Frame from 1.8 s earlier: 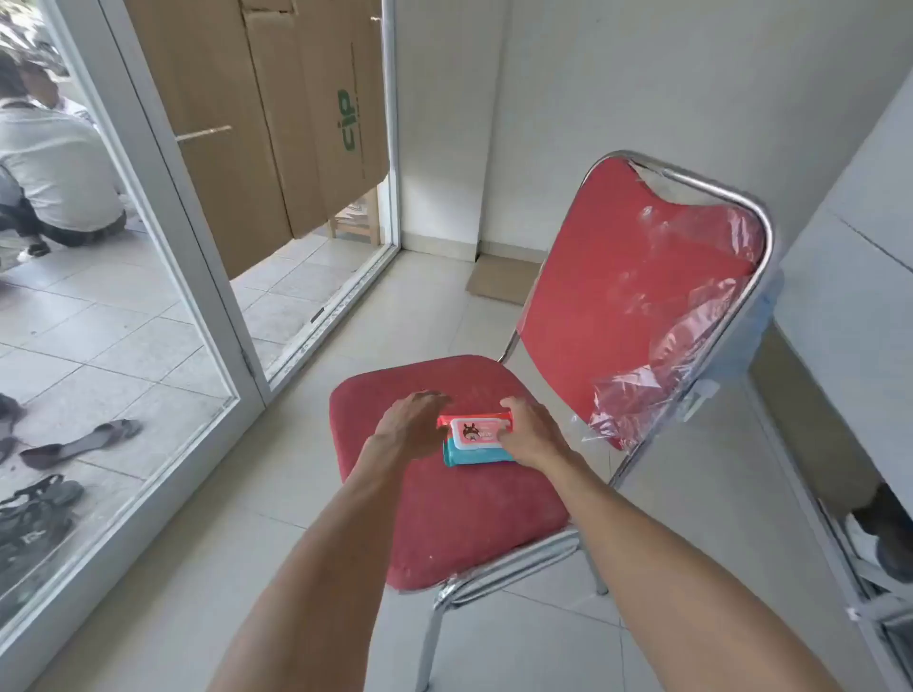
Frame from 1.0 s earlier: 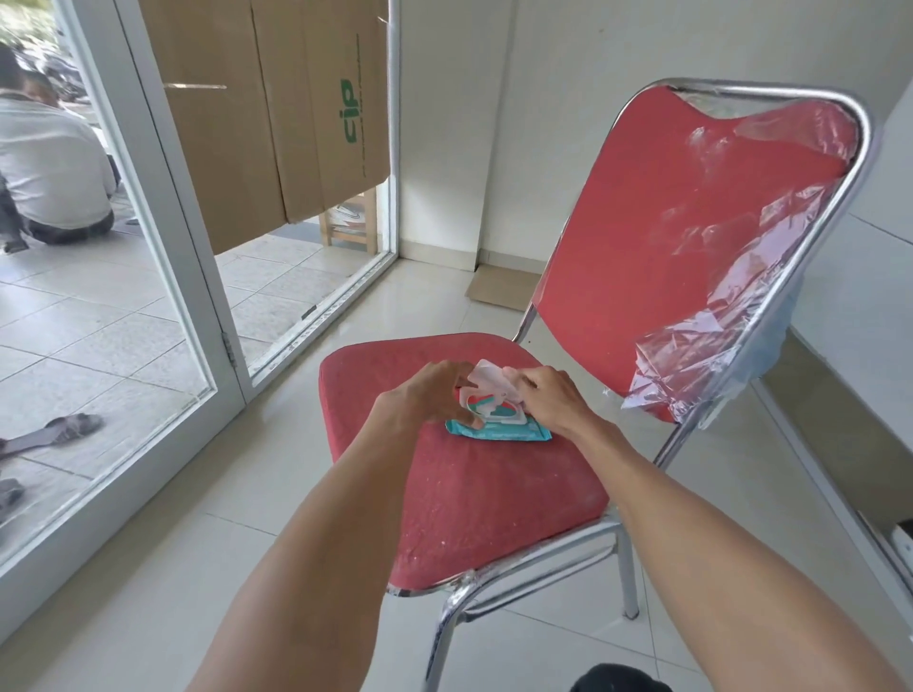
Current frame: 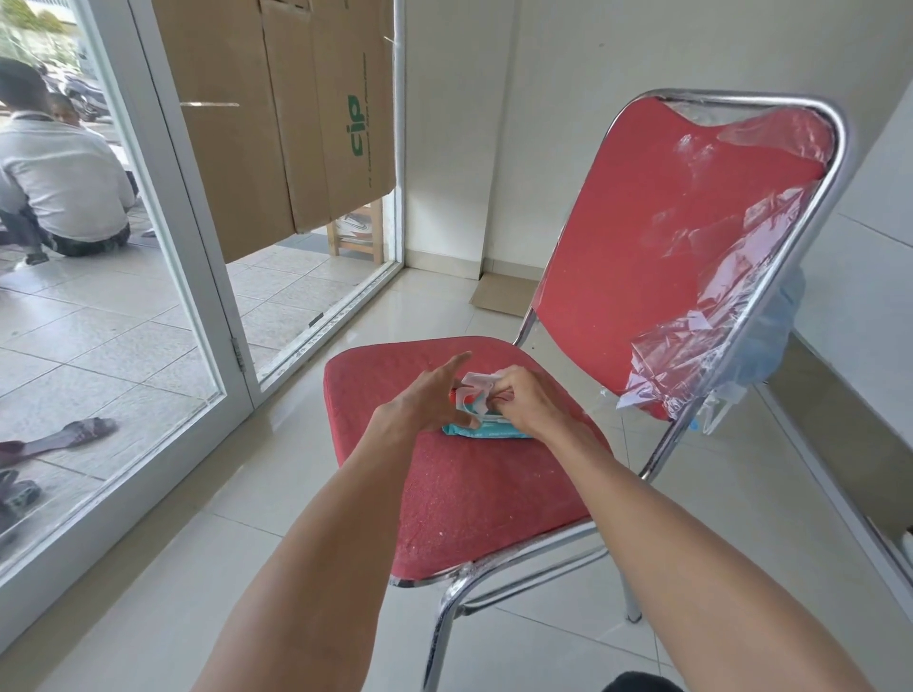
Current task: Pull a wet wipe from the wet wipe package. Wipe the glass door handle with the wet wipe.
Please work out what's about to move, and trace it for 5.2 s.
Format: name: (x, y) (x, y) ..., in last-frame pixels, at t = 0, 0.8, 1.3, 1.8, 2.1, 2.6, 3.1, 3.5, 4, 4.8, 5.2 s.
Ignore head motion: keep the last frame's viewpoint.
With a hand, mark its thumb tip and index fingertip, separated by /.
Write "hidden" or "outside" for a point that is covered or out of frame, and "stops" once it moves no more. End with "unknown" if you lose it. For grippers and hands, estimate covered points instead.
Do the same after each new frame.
white wet wipe: (482, 404) (554, 344) (513, 398) (511, 377) (497, 200) hidden hidden hidden hidden hidden hidden
left hand: (474, 427)/(468, 351) (473, 427)/(467, 376) (466, 422)/(482, 400) (493, 374)/(471, 361) (492, 205)/(461, 193) unknown
right hand: (486, 406)/(482, 400) (571, 339)/(568, 347) (512, 383)/(520, 378) (495, 368)/(510, 364) (473, 180)/(505, 190) unknown

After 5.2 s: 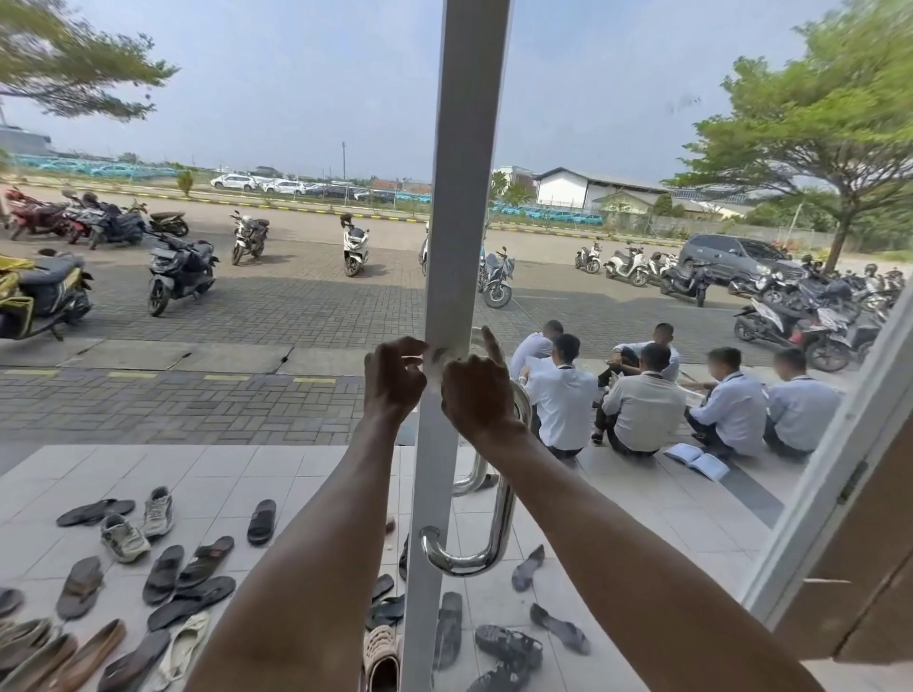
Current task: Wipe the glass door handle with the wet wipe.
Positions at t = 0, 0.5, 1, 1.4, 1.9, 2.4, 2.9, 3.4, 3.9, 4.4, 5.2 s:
white wet wipe: (435, 360) (427, 368) (451, 369) (471, 374) (478, 376) (525, 414) (516, 432) (519, 404) (516, 444) (513, 467) (512, 479)
left hand: (403, 369)/(427, 350) (411, 381)/(435, 355) (434, 381)/(457, 359) (437, 381)/(460, 360) (441, 385)/(462, 366) (440, 389)/(458, 358) (439, 389)/(455, 358) (439, 403)/(449, 358) (442, 417)/(441, 368) (447, 456)/(445, 399) (441, 479)/(432, 421)
right hand: (461, 378)/(454, 371) (444, 363)/(436, 363) (469, 381)/(453, 379) (477, 388)/(474, 377) (489, 385)/(486, 379) (515, 410)/(529, 415) (508, 430)/(524, 432) (509, 401)/(525, 404) (510, 439)/(522, 444) (506, 466)/(518, 468) (505, 475)/(513, 477)

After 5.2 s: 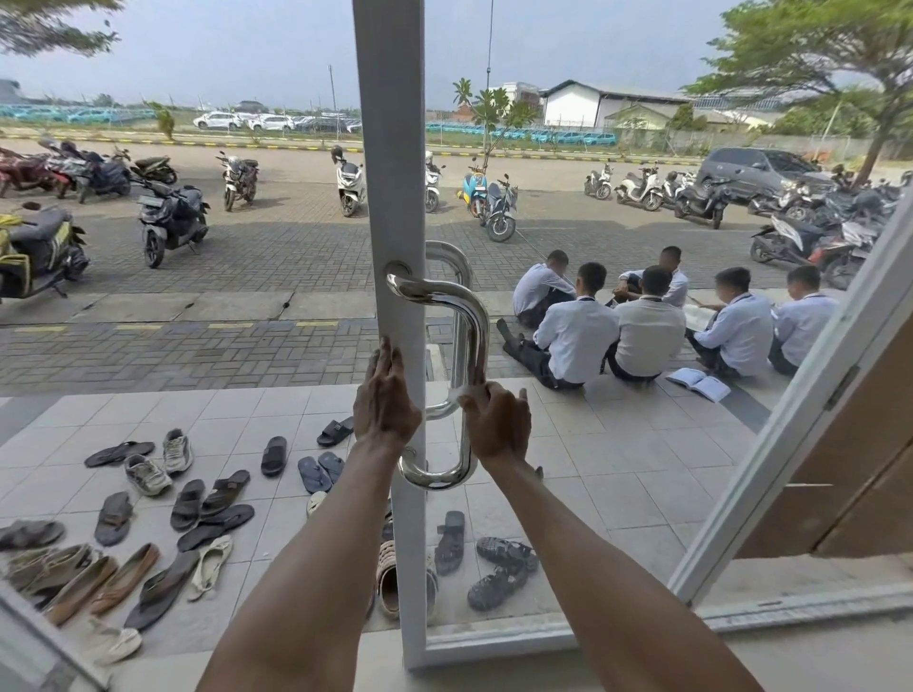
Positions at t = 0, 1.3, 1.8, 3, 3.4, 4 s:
white wet wipe: (472, 394) (467, 438) (468, 406) (465, 464) (468, 425) (469, 443)
left hand: (400, 397)/(388, 339) (407, 405)/(392, 347) (408, 406)/(392, 348) (404, 416)/(393, 356) (409, 412)/(393, 354) (413, 415)/(395, 356)
right hand: (464, 390)/(475, 393) (458, 435)/(463, 435) (457, 400)/(474, 397) (453, 457)/(461, 460) (457, 428)/(467, 411) (454, 450)/(469, 438)

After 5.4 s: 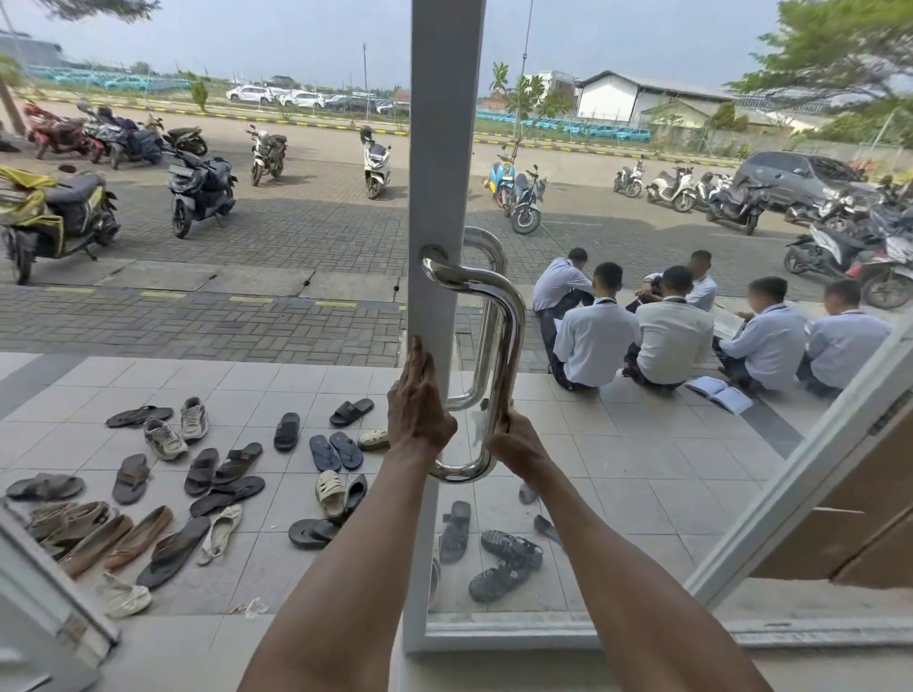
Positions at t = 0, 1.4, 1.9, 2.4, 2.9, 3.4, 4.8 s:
white wet wipe: (502, 427) (510, 400) (501, 395) (494, 415) (500, 403) (515, 318) (440, 271)
left hand: (437, 411)/(423, 345) (427, 368)/(422, 318) (429, 386)/(424, 323) (421, 389)/(421, 325) (436, 390)/(440, 321) (424, 364)/(433, 295) (427, 357)/(423, 285)
right hand: (499, 438)/(484, 434) (510, 408)/(495, 412) (512, 411)/(493, 390) (508, 429)/(496, 406) (500, 415)/(498, 407) (506, 326)/(511, 328) (446, 273)/(446, 287)

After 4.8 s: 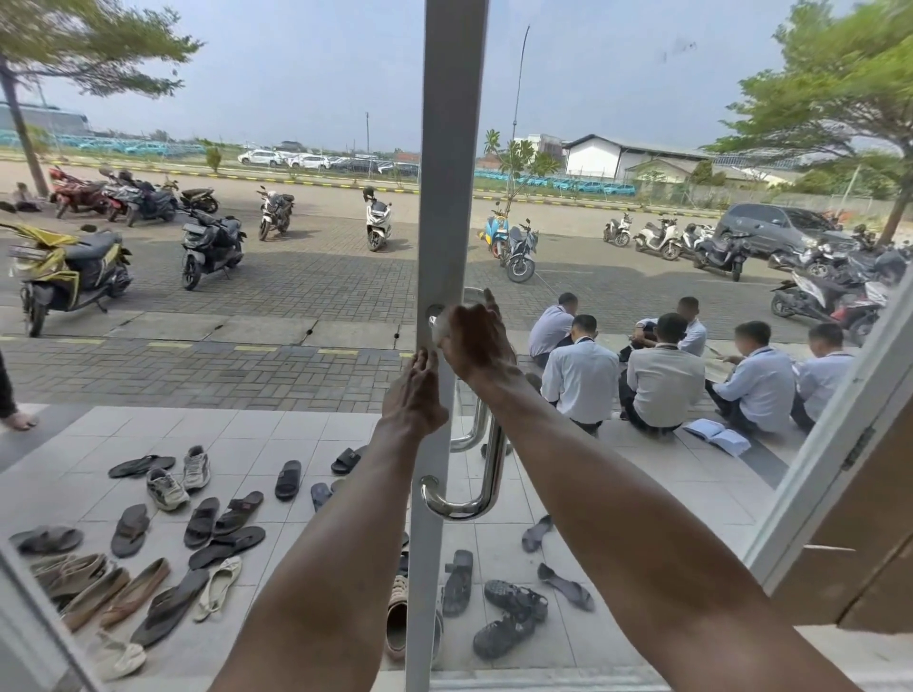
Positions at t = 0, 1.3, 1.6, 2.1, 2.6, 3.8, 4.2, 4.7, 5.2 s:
white wet wipe: (444, 327) (473, 330) (505, 374) (496, 454) (486, 482) (485, 490) (476, 499) (462, 500) (440, 495)
left hand: (433, 400)/(429, 338) (435, 406)/(425, 343) (440, 412)/(427, 348) (436, 423)/(428, 365) (452, 466)/(455, 449) (511, 503)/(492, 475) (495, 548)/(475, 492) (463, 554)/(466, 493) (448, 534)/(450, 480)
right hand: (449, 328)/(449, 340) (486, 336)/(477, 322) (490, 378)/(510, 377) (480, 458)/(494, 460) (473, 477)/(483, 489) (489, 487)/(484, 485) (503, 480)/(507, 469) (488, 446)/(494, 441) (485, 444)/(492, 440)

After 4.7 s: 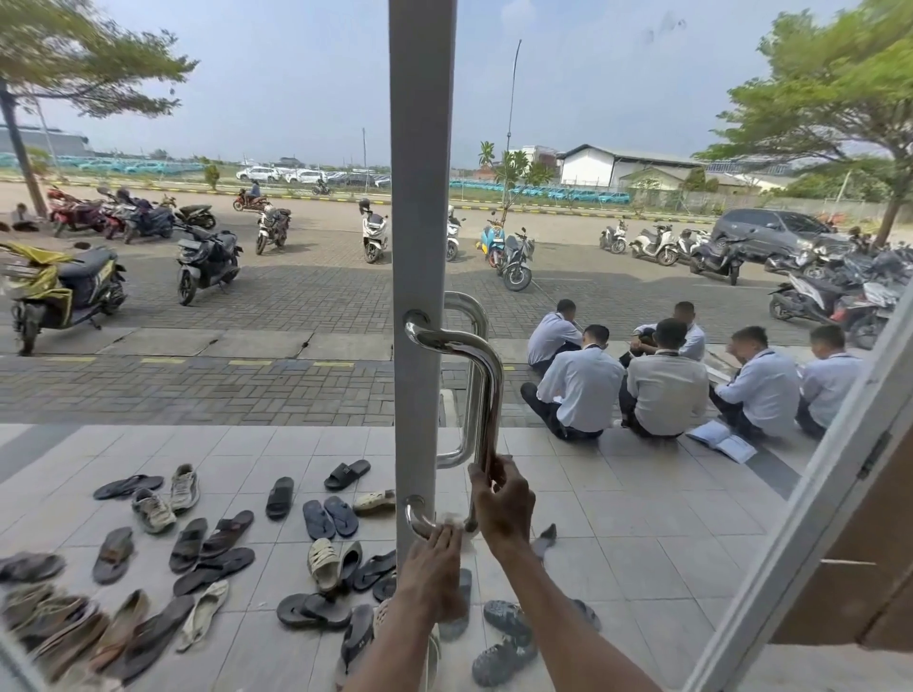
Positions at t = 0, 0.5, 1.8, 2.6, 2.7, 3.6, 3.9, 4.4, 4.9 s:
white wet wipe: (448, 524) (425, 518) (420, 531) (453, 542) (448, 542) (419, 534) (410, 513) (406, 504) (420, 505)
left hand: (449, 586)/(453, 516) (433, 563)/(435, 501) (440, 565)/(446, 543) (470, 553)/(475, 539) (463, 546)/(466, 529) (434, 539)/(428, 529) (442, 545)/(408, 513) (438, 563)/(404, 501) (423, 552)/(424, 496)

